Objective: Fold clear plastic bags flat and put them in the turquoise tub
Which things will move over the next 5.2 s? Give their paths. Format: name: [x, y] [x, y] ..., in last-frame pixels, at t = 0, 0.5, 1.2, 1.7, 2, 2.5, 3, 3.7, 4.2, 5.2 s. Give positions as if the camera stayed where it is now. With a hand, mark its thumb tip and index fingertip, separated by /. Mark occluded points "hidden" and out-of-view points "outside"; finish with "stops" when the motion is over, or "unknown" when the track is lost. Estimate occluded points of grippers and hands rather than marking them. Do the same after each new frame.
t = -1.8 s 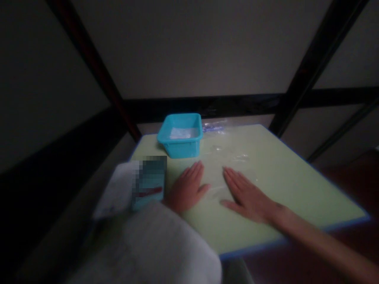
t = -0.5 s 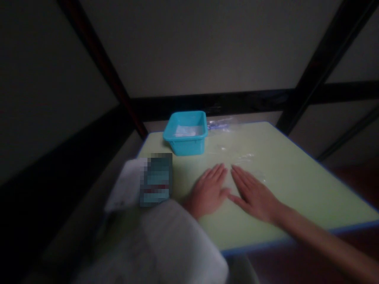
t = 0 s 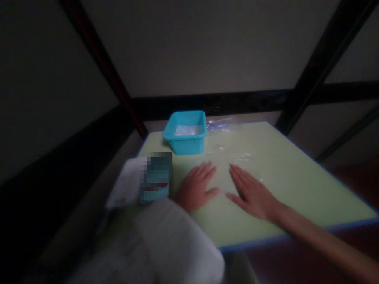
left hand: [219, 191]/[217, 170] [209, 190]/[209, 169] [214, 199]/[214, 175] [214, 199]/[214, 174] [213, 200]/[213, 174] [207, 199]/[202, 174] [242, 161]/[228, 148] [229, 166]/[218, 155] [214, 171]/[207, 158] [203, 176]/[191, 159]
right hand: [228, 198]/[229, 170] [229, 198]/[230, 169] [219, 184]/[214, 163] [227, 155]/[223, 144] [226, 158]/[221, 146] [226, 157]/[221, 147] [227, 159]/[220, 149] [228, 157]/[221, 146] [228, 156]/[221, 146] unknown

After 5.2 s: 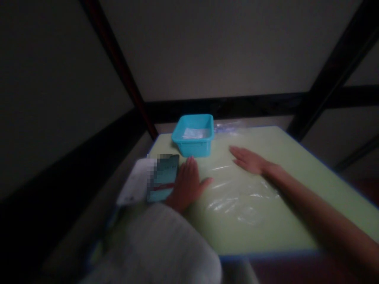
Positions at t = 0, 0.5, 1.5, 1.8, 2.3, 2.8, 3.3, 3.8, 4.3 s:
left hand: [208, 179]/[197, 162] [251, 173]/[237, 156] [232, 179]/[221, 164] [226, 180]/[218, 165] [219, 185]/[213, 167] stops

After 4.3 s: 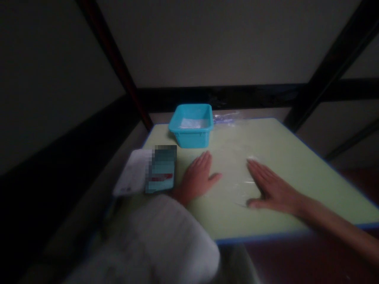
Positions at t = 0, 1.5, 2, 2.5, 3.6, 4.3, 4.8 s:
left hand: [220, 175]/[212, 157] [221, 181]/[212, 153] [254, 183]/[244, 164] [229, 180]/[221, 160] [218, 181]/[210, 161] [217, 182]/[209, 161] unknown

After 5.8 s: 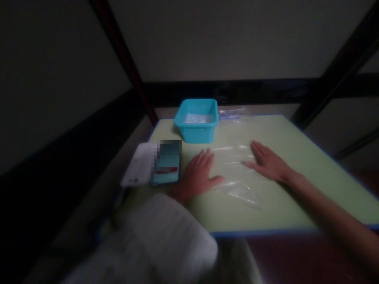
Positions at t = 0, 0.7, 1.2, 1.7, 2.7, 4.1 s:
left hand: [222, 180]/[214, 156] [221, 180]/[214, 156] [221, 179]/[214, 156] [221, 179]/[214, 156] [246, 166]/[237, 148] [219, 172]/[213, 153]

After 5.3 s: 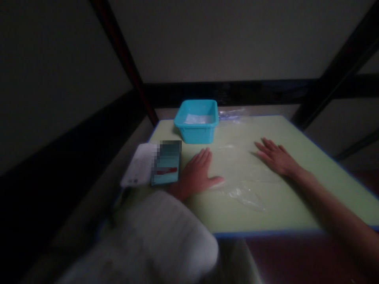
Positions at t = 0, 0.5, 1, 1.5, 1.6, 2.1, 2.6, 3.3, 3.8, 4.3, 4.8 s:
right hand: [258, 154]/[256, 144] [259, 153]/[257, 143] [265, 147]/[264, 139] [235, 169]/[232, 150] [247, 159]/[244, 145] [234, 158]/[236, 142] [232, 150]/[231, 138] [227, 159]/[228, 141] [261, 168]/[260, 149] [261, 163]/[263, 142] [222, 197]/[224, 165]

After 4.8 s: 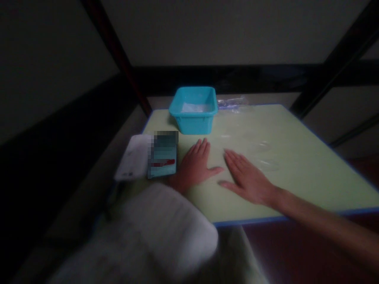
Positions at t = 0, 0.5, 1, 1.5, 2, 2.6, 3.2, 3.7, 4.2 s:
right hand: [221, 188]/[223, 156] [250, 199]/[250, 167] [213, 166]/[214, 142] [249, 157]/[248, 140] unknown

